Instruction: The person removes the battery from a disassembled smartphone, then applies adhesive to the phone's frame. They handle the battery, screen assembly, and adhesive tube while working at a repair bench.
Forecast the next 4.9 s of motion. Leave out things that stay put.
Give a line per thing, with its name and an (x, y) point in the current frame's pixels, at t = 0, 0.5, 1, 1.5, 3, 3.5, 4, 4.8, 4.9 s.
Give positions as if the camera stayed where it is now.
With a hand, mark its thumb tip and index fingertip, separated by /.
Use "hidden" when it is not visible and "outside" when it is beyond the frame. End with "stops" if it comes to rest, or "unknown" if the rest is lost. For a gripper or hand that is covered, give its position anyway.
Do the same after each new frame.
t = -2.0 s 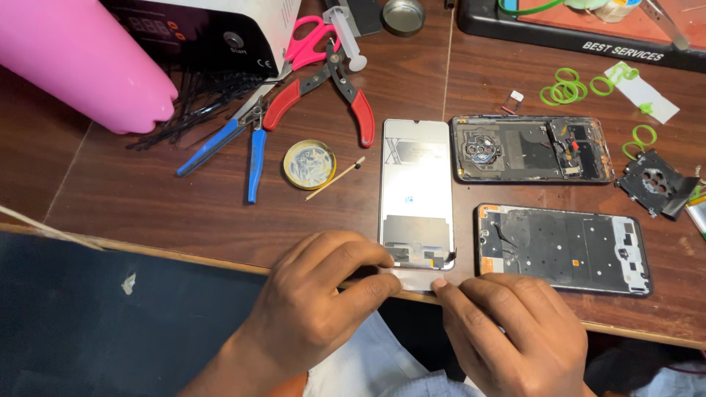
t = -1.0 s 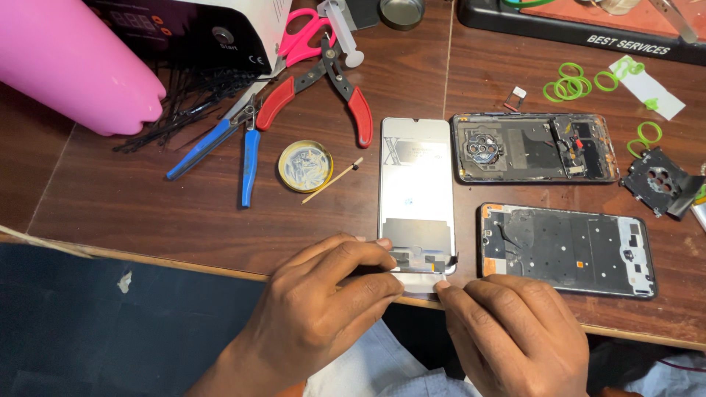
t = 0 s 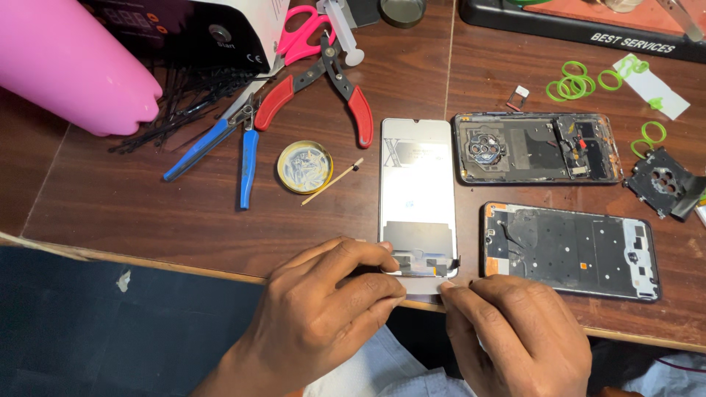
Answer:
gray tape strip: (420, 286) (421, 285) (421, 286) (421, 285) (432, 299) (420, 273) stops
left hand: (398, 298)/(393, 284) (397, 297)/(392, 283) (396, 294)/(392, 283) (396, 294)/(389, 284) (400, 309)/(396, 295) (390, 278)/(385, 272) (404, 267)/(389, 270) (396, 269)/(391, 277) (395, 269)/(388, 276)
right hand: (451, 304)/(456, 286) (452, 302)/(456, 286) (450, 300)/(455, 285) (453, 300)/(455, 285) (459, 300)/(446, 243) (448, 277)/(447, 261) (442, 280)/(447, 258) (444, 277)/(445, 238) (443, 277)/(444, 237)

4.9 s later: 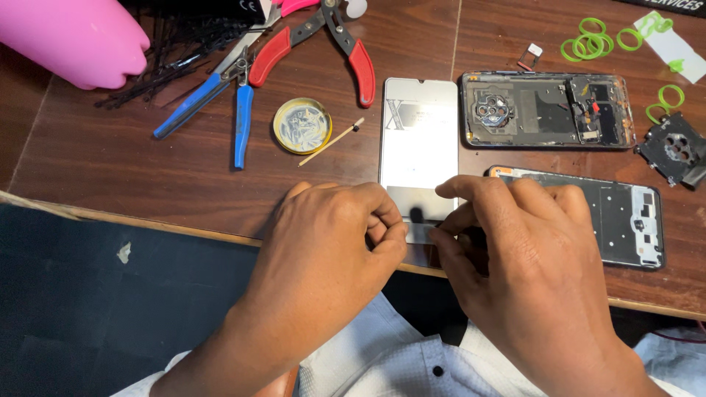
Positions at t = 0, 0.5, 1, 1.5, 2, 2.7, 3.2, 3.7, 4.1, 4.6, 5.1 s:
silver-backed phone screen assembly: (419, 159) (419, 159) (421, 173) (429, 203) (448, 256) (519, 313) (518, 303) outside outside outside outside
black phone frame with orange flex cables: (585, 215) (585, 215) (585, 215) (585, 215) (585, 215) (580, 221) (572, 239) stops
gray tape strip: (420, 233) (420, 233) (425, 244) (444, 279) (512, 318) (623, 314) (621, 290) (587, 375) (573, 384) (576, 367) (604, 362)
left hand: (395, 230)/(387, 237) (396, 232)/(388, 225) (384, 236)/(390, 223) (401, 279)/(422, 248) (481, 335)/(487, 315) (599, 344)/(577, 219) (597, 292)/(574, 238) outside/(555, 352) (581, 386)/(547, 381) (577, 355)/(551, 359) (632, 390)/(589, 363)
right hand: (443, 239)/(446, 195) (437, 238)/(440, 179) (489, 306)/(503, 285) (442, 344)/(446, 314) (478, 327)/(461, 299) (577, 327)/(563, 310) (586, 304)/(559, 292) outside/(587, 373) outside/(579, 380) (597, 368)/(588, 357) (642, 376)/(629, 356)

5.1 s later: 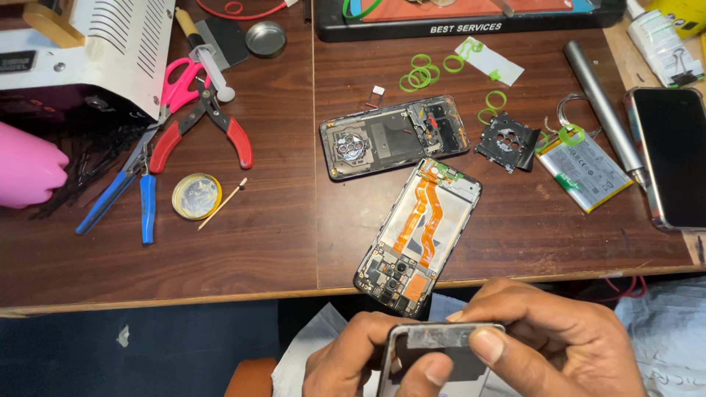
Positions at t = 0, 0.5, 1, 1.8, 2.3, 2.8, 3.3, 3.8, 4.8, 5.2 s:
silver-backed phone screen assembly: (439, 369) (468, 361) (456, 355) (482, 362) (473, 359) (468, 356) (464, 351) (460, 351) (469, 343) (448, 356)
left hand: (441, 354)/(423, 340) (468, 385)/(468, 335) (429, 388)/(429, 350) (462, 372)/(475, 351) (466, 380)/(470, 346) (469, 375)/(470, 333) (473, 377)/(470, 331) (459, 369)/(459, 329) (457, 370)/(461, 333) (455, 377)/(456, 334)
right hand: (480, 341)/(472, 326) (514, 345)/(487, 334) (494, 366)/(510, 342) (513, 356)/(540, 323) (516, 373)/(549, 326) (509, 374)/(543, 333) (513, 377)/(517, 345) (479, 349)/(499, 331) (505, 337)/(515, 327) (511, 324)/(527, 295)

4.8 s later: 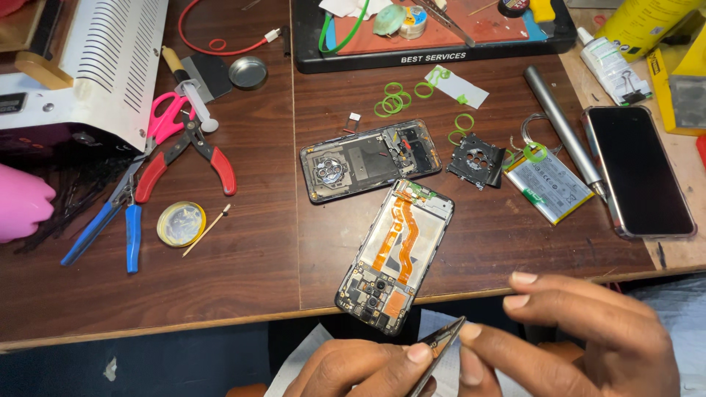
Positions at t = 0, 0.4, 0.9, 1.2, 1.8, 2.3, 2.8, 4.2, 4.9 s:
silver-backed phone screen assembly: (437, 355) (416, 368) (387, 365) (382, 371) (366, 369) (373, 363) (366, 355) (376, 353) outside
left hand: (426, 382)/(426, 346) (425, 389)/(420, 347) outside/(401, 387) outside/(408, 394) outside/(410, 384) (433, 390)/(417, 379) (431, 382)/(435, 382) (432, 382)/(434, 374) outside/(396, 381)
right hand: (474, 348)/(479, 338) (473, 335)/(484, 306) (478, 387)/(467, 392) (469, 391)/(469, 396) (466, 394)/(466, 393) (469, 371)/(460, 374) (452, 376)/(458, 362) (472, 357)/(470, 354) outside/(442, 368)

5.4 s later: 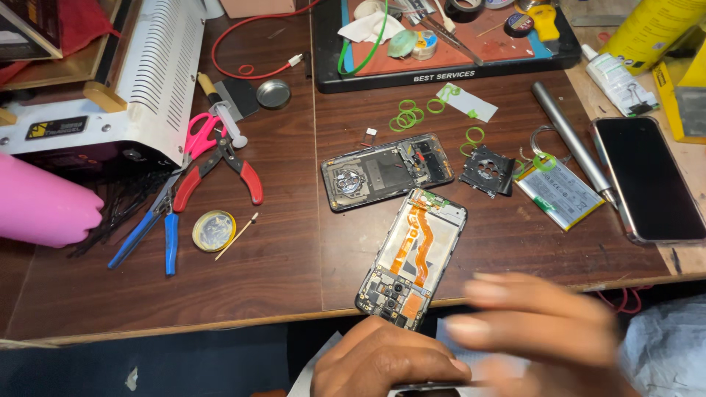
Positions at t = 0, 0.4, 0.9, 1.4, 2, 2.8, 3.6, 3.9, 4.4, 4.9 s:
silver-backed phone screen assembly: (430, 389) (432, 378) (396, 375) (419, 367) (279, 292) (303, 251) (316, 242) (289, 242) stops
black phone frame with orange flex cables: (411, 261) (411, 261) (411, 261) (411, 261) (402, 262) (459, 262) (519, 207) (496, 221) (385, 221) (359, 235)
gray tape strip: hidden hidden hidden hidden (332, 243) (354, 231) (367, 236) (365, 223) hidden hidden
white adhesive tube with binder clip: (620, 85) (620, 85) (620, 85) (620, 85) (620, 85) (620, 85) (620, 85) (620, 85) (620, 85) (622, 61)
left hand: (448, 369)/(437, 369) (429, 371)/(427, 361) (424, 378)/(418, 362) (424, 374)/(417, 348) (262, 284)/(267, 258) (298, 298)/(286, 228) (304, 280)/(299, 213) (352, 225)/(357, 173) (323, 193)/(384, 166) (281, 203)/(360, 162)
right hand: (459, 347)/(485, 312) (537, 357)/(554, 323) outside/(455, 363) (509, 373)/(479, 336) (439, 293)/(393, 247) (466, 301)/(424, 232) (608, 153)/(500, 150) (553, 167)/(458, 170) (416, 184)/(391, 201) (603, 44)/(620, 44)

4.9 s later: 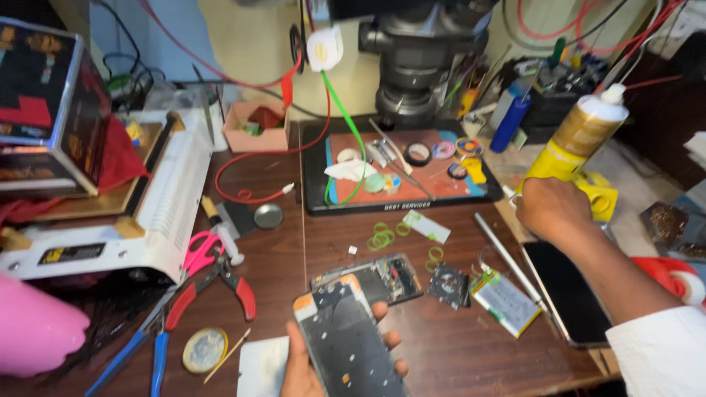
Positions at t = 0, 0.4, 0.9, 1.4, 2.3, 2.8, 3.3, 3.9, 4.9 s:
black phone frame with orange flex cables: (351, 351) (368, 365) (393, 369) (379, 363) (369, 363) (367, 363) (361, 363) (346, 365) (350, 366)
white adhesive tube with binder clip: (529, 204) (526, 192) (470, 320) (429, 329) (418, 326) (415, 328) (409, 327) (395, 325) (464, 278)
small white tube cap: (509, 192) (517, 169) (539, 329) (472, 330) (464, 324) (464, 327) (459, 325) (489, 314) hidden
left hand: (284, 323)/(351, 285) (301, 327)/(380, 297) (326, 329)/(407, 306) (313, 327)/(395, 306) (305, 331)/(374, 300) (303, 331)/(380, 307) (296, 332)/(375, 306) (280, 336)/(352, 302) (272, 345)/(350, 307)
right hand: (514, 197)/(525, 196) (508, 209)/(529, 183) (489, 313)/(490, 305) (483, 321)/(475, 340) (467, 333)/(459, 314) (467, 332)/(458, 318) (495, 306)/(470, 317) (487, 315)/(484, 305) (485, 277)/(452, 267)

